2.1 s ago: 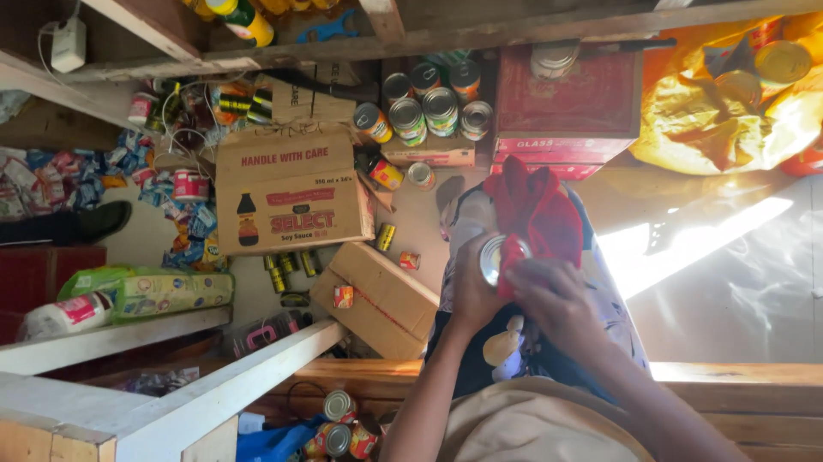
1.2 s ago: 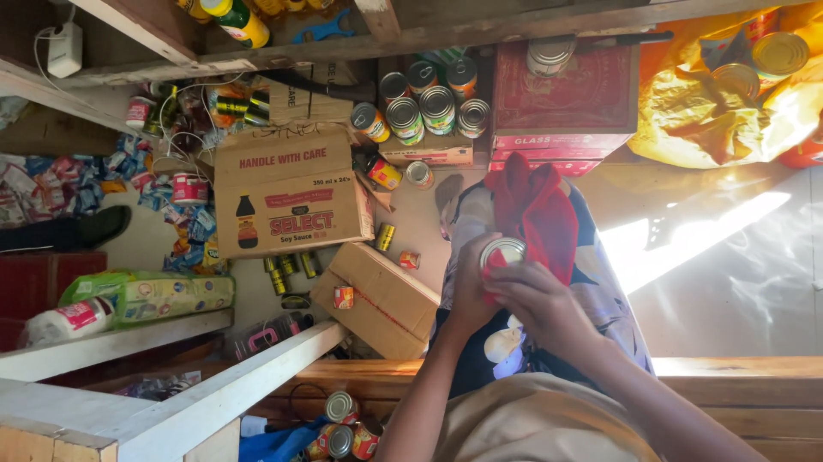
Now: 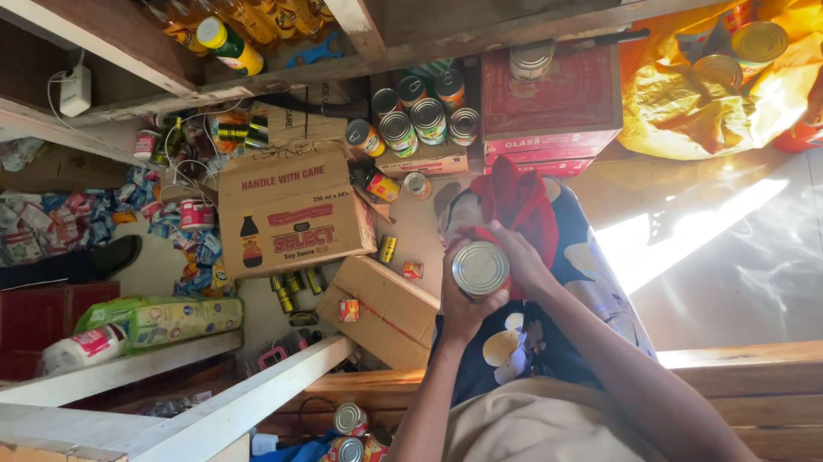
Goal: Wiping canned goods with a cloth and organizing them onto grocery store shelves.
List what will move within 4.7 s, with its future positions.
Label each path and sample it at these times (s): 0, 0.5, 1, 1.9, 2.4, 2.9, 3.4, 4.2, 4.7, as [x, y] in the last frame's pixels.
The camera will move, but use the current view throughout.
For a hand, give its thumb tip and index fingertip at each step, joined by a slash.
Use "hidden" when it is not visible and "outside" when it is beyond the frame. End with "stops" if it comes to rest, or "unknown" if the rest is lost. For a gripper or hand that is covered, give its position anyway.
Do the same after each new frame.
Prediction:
red cloth: [518, 209] [506, 218] [523, 211] [541, 220] [549, 240] [550, 218] [543, 229] [533, 244] [545, 257]
red and yellow Alaska milk can: [480, 269] [470, 265] [464, 254] [461, 258] [467, 269] [493, 284] [507, 283] [494, 271] [487, 268]
left hand: [506, 292]/[472, 242] [451, 261]/[445, 228] [428, 253]/[473, 230] [418, 253]/[468, 231] [416, 259]/[453, 235] [458, 273]/[476, 248] [476, 277]/[477, 238] [508, 296]/[464, 239] [518, 293]/[462, 232]
right hand: [498, 224]/[478, 230] [507, 230]/[485, 222] [503, 280]/[498, 251] [515, 292]/[505, 264] [561, 277]/[549, 255] [523, 249]/[494, 237] [532, 246]/[497, 248] [528, 253]/[489, 260] [544, 266]/[523, 269]

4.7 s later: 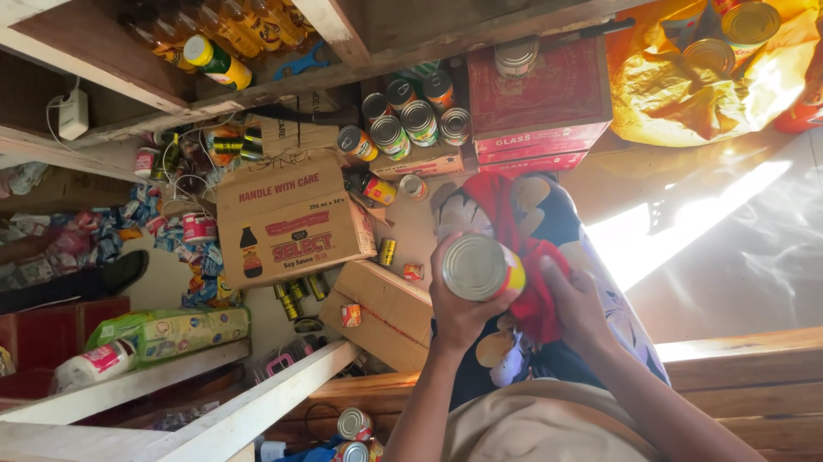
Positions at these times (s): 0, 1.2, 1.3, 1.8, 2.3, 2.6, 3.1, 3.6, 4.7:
red cloth: [527, 263] [527, 256] [519, 257] [494, 220] stops
red and yellow Alaska milk can: [482, 269] [484, 263] [469, 255] [490, 251] [484, 156] [446, 47] outside outside outside
left hand: [514, 294]/[457, 234] [526, 281]/[446, 228] [515, 272]/[436, 224] [528, 275]/[478, 215] [516, 197]/[468, 133] [500, 95]/[424, 15] outside outside outside
right hand: [543, 265]/[523, 268] [528, 266]/[511, 256] [518, 277]/[507, 276] [530, 305]/[520, 231] [507, 213]/[516, 136] [479, 122]/[494, 23] outside outside outside

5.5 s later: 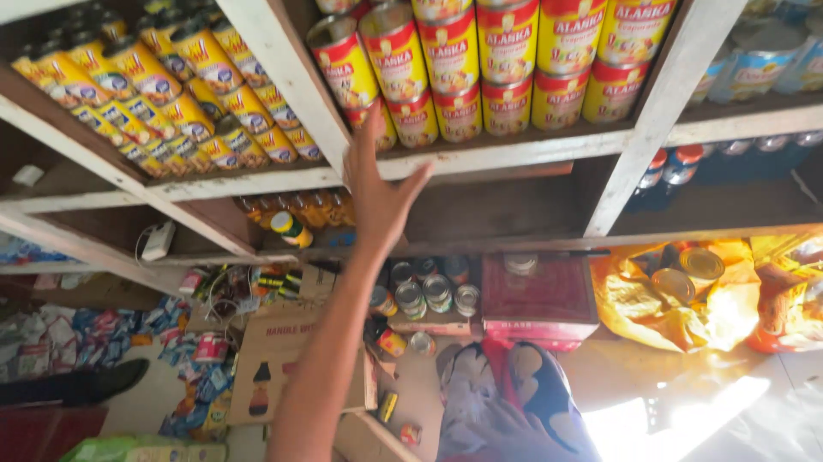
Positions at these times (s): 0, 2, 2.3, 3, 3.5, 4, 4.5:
red cloth: [496, 372] [496, 372] [492, 403] [473, 409] [481, 411] [482, 429] [494, 414]
red and yellow Alaska milk can: [422, 343] [415, 365] [427, 368] [467, 387] [502, 403] stops
left hand: [433, 165]/[373, 106] [414, 360]/[389, 354] [405, 371]/[390, 354] [474, 428]/[468, 398] [492, 428]/[475, 395] [500, 427]/[478, 393] [500, 428]/[475, 395]

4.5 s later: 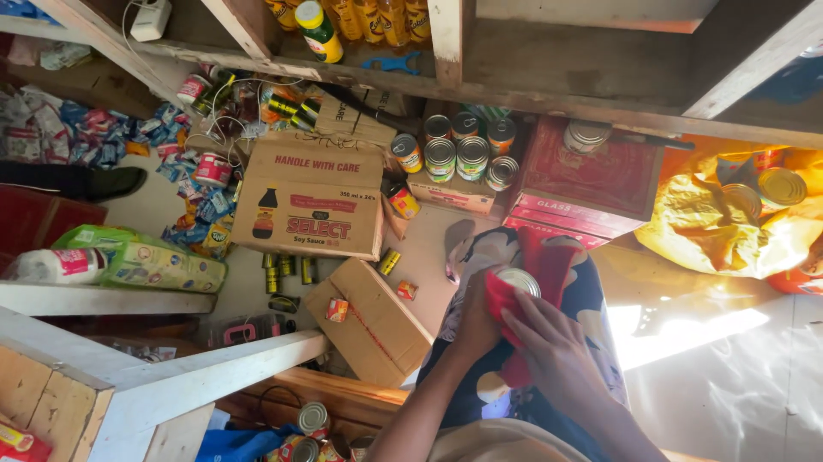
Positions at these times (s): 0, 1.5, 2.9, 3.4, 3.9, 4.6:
red cloth: [527, 293] [545, 333] [544, 338] [558, 360] [543, 360] [565, 340]
red and yellow Alaska milk can: [517, 286] [512, 299] [508, 323] [484, 303] [498, 324] [514, 308]
left hand: [522, 307]/[505, 271] [540, 321]/[497, 269] [538, 351]/[489, 288] [467, 306]/[451, 258] [481, 328]/[485, 271] [474, 303]/[503, 278]
right hand: [529, 348]/[513, 311] [554, 318]/[557, 286] [571, 308]/[549, 289] [534, 372]/[541, 339] [549, 307]/[517, 293] [554, 322]/[545, 301]

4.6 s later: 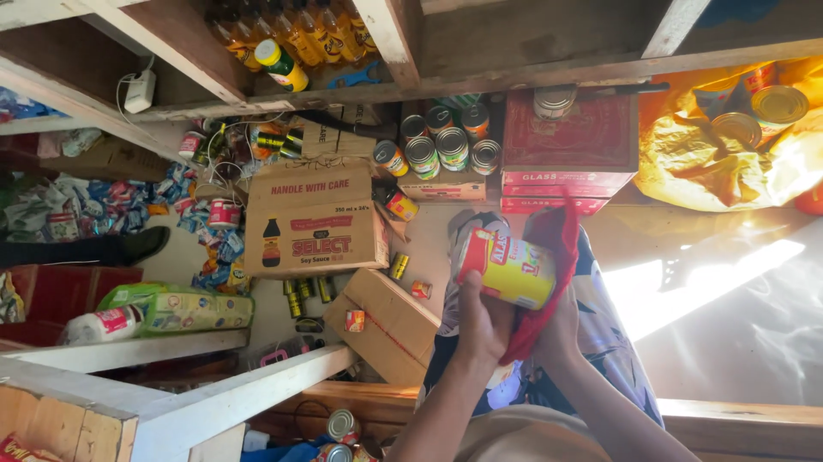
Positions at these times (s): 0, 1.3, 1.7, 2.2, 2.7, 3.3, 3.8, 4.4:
red cloth: [547, 280] [516, 347] [542, 338] [542, 338] [542, 338] hidden hidden hidden
red and yellow Alaska milk can: [505, 268] [474, 278] [475, 222] [485, 73] outside outside outside outside
left hand: [465, 269]/[492, 243] [447, 275]/[460, 246] [459, 222]/[442, 166] [510, 146]/[441, 62] outside outside outside outside
right hand: [552, 276]/[542, 260] [521, 357]/[522, 327] [509, 276]/[504, 190] [488, 157]/[513, 59] outside outside outside outside

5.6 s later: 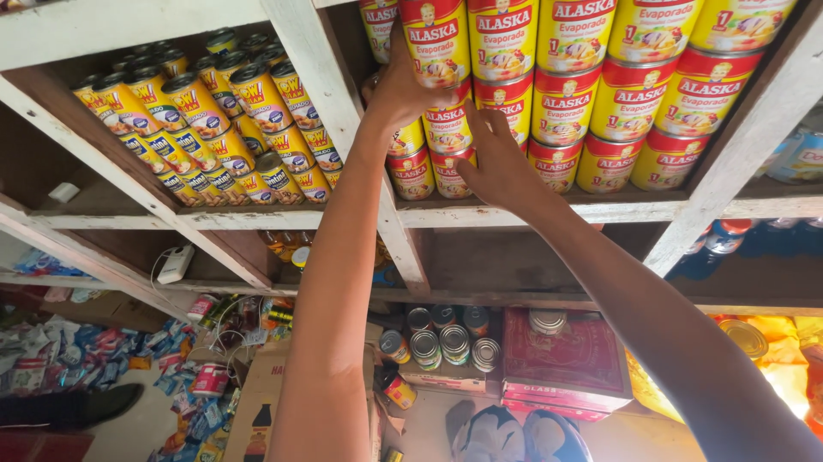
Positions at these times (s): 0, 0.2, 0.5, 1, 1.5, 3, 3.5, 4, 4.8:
red and yellow Alaska milk can: [435, 41] [435, 42] [437, 46] [440, 53] [446, 54] hidden hidden hidden hidden
red and yellow Alaska milk can: [400, 391] [400, 391] [400, 391] [400, 391] [400, 391] [394, 372] [398, 371] [414, 370] outside
left hand: [455, 94]/[410, 13] [448, 105]/[420, 26] [452, 101]/[417, 19] [448, 103]/[422, 23] [445, 92]/[416, 24] [415, 380]/[385, 383] [416, 377]/[397, 373] [440, 378]/[410, 374] outside/[471, 448]
right hand: [457, 164]/[471, 100] [458, 159]/[474, 86] [454, 156]/[474, 79] [452, 155]/[472, 75] [487, 274]/[496, 213] unknown

